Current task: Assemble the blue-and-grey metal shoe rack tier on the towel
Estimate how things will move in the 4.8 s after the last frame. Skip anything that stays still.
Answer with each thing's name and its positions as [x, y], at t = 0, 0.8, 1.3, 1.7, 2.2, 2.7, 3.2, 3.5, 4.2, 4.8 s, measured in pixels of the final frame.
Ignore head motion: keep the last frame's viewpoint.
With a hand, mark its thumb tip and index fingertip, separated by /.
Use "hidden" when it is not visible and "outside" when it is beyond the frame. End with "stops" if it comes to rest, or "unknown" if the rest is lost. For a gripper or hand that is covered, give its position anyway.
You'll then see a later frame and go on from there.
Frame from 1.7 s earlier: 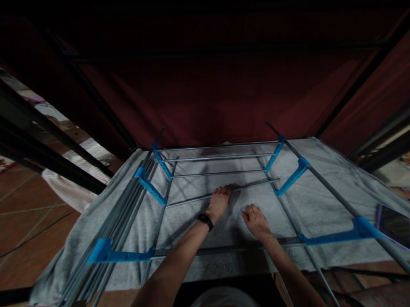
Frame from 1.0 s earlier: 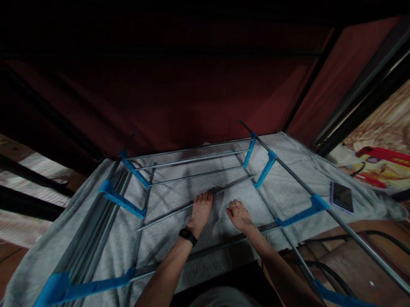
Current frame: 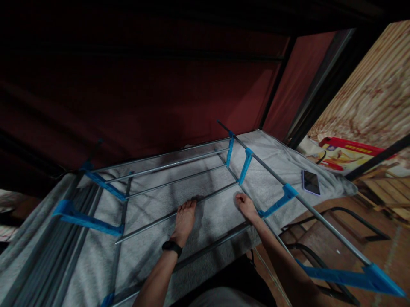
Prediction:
left hand: [189, 211]/[196, 201] [188, 212]/[197, 201] [189, 214]/[198, 203] [190, 213]/[198, 202] [190, 212]/[199, 201] [191, 211]/[199, 201] [190, 188]/[194, 184] [162, 167]/[168, 163] unknown
right hand: [238, 199]/[235, 199] [242, 193]/[244, 182] [241, 194]/[244, 182] [241, 194]/[244, 182] [241, 194]/[244, 182] [240, 195]/[244, 183] [239, 197]/[245, 185] [240, 196]/[245, 185] [177, 229]/[167, 221] [139, 236]/[130, 235]

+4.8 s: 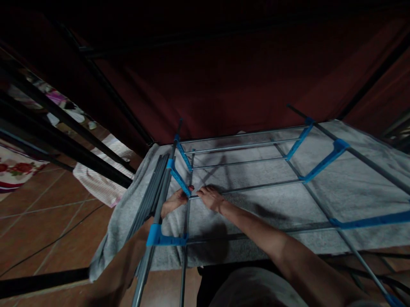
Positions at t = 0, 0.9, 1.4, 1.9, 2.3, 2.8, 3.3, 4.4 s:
left hand: [189, 202]/[195, 191] [194, 198]/[193, 193] stops

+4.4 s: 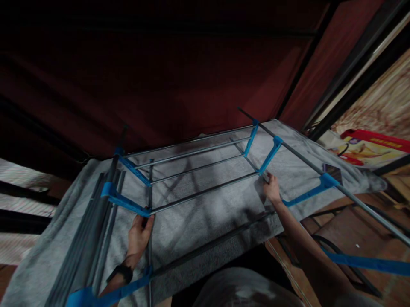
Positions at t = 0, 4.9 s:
left hand: [152, 217]/[151, 214] [134, 224]/[133, 213]

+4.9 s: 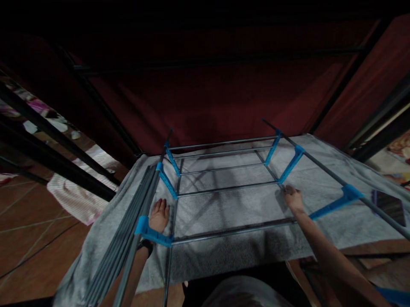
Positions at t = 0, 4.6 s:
left hand: [168, 209]/[167, 199] [166, 235]/[171, 228]

